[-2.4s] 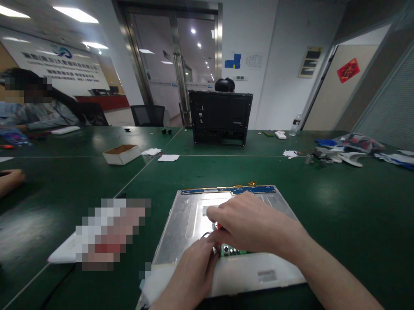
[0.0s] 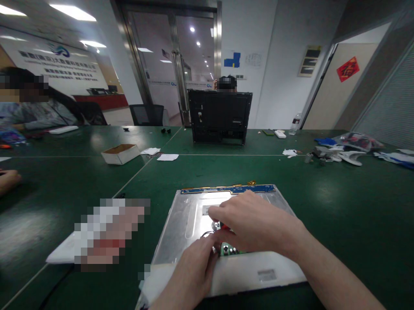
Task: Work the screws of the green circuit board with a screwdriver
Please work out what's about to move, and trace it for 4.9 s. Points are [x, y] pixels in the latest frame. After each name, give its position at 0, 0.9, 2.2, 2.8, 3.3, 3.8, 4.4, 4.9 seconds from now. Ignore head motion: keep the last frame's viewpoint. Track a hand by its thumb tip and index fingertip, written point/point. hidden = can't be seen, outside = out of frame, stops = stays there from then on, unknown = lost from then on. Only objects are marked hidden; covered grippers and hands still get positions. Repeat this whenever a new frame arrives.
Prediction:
orange and black screwdriver: [224, 226] [222, 220] [222, 223] [219, 225] [216, 230] [217, 234] [219, 240] [219, 241]
right hand: [218, 234]/[220, 226] [219, 226]/[211, 216] [217, 230]/[221, 223] [212, 232]/[216, 223] [219, 232]/[214, 225] [205, 229]/[219, 221] [223, 238]/[215, 227] [207, 237]/[217, 225]

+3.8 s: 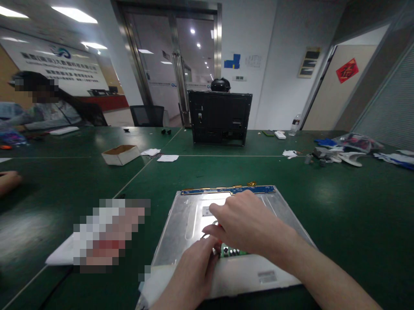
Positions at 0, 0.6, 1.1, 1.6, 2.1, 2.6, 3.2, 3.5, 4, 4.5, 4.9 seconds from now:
orange and black screwdriver: [218, 235] [220, 241] [219, 243] [219, 244] [218, 236] [220, 236] [217, 238] [219, 231] [222, 227] [220, 231] [220, 227]
right hand: [205, 230]/[220, 222] [223, 240]/[215, 229] [208, 239]/[217, 227] [225, 248]/[216, 239] [210, 241]/[220, 235] [213, 245]/[215, 231] [218, 245]/[215, 235] [212, 235]/[219, 228] [215, 234]/[219, 228] [218, 243]/[214, 228] [220, 232]/[213, 221]

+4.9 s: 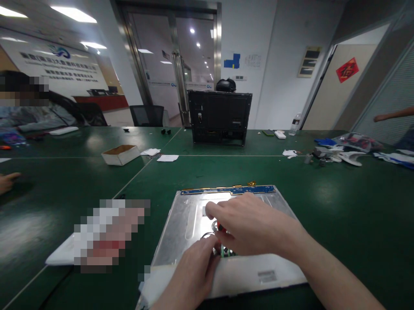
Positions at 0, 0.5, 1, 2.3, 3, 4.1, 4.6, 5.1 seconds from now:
right hand: [220, 232]/[213, 221] [216, 235]/[217, 228] [214, 240]/[217, 228] [221, 242]/[215, 231] [215, 242]/[215, 229] [214, 241]/[215, 227] [215, 239]/[217, 227] [214, 240]/[215, 224]

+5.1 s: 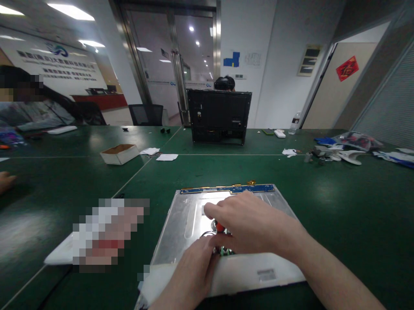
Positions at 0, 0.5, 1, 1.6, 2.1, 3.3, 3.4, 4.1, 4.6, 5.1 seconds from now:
right hand: [213, 239]/[214, 223] [213, 241]/[214, 224] [211, 238]/[215, 223] [218, 234]/[214, 224] [220, 237]/[213, 225] [221, 241]/[215, 228] [216, 241]/[216, 228] [222, 236]/[215, 227] [220, 237]/[216, 229] [217, 232]/[216, 224]

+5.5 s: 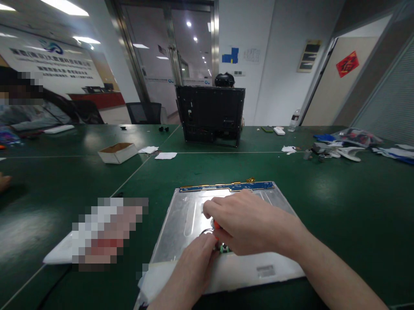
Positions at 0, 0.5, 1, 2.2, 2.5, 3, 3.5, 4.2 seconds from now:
orange and black screwdriver: [217, 226] [216, 235] [217, 235] [220, 227] [218, 228] [217, 227] [218, 234] [227, 220]
right hand: [218, 230]/[215, 224] [226, 243]/[209, 232] [222, 240]/[212, 233] [219, 232]/[213, 226] [219, 234]/[213, 227] [212, 236]/[213, 222] [220, 237]/[215, 230] [225, 226]/[224, 217]

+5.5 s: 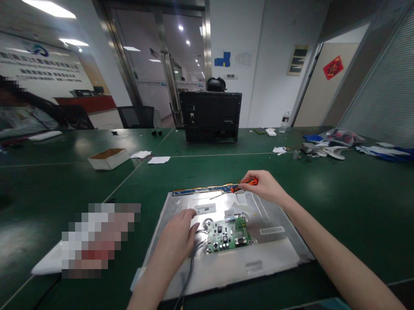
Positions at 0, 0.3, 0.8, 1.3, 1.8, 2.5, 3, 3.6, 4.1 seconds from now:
orange and black screwdriver: [241, 186] [253, 187] [254, 191] [255, 190] [259, 185] [258, 187] [263, 187] [258, 178] [253, 189]
left hand: [195, 225]/[198, 219] [200, 210]/[201, 207] [200, 210]/[200, 214] [217, 202]/[220, 205] [244, 219]/[243, 219] [243, 216]/[245, 218] [244, 218]/[244, 218] stops
right hand: [240, 186]/[245, 187] [253, 184]/[256, 189] [252, 189]/[255, 193] [254, 186]/[257, 191] [258, 181]/[262, 188] [258, 183]/[262, 187] [269, 165]/[267, 175] [259, 178]/[267, 170] [250, 191]/[254, 173]

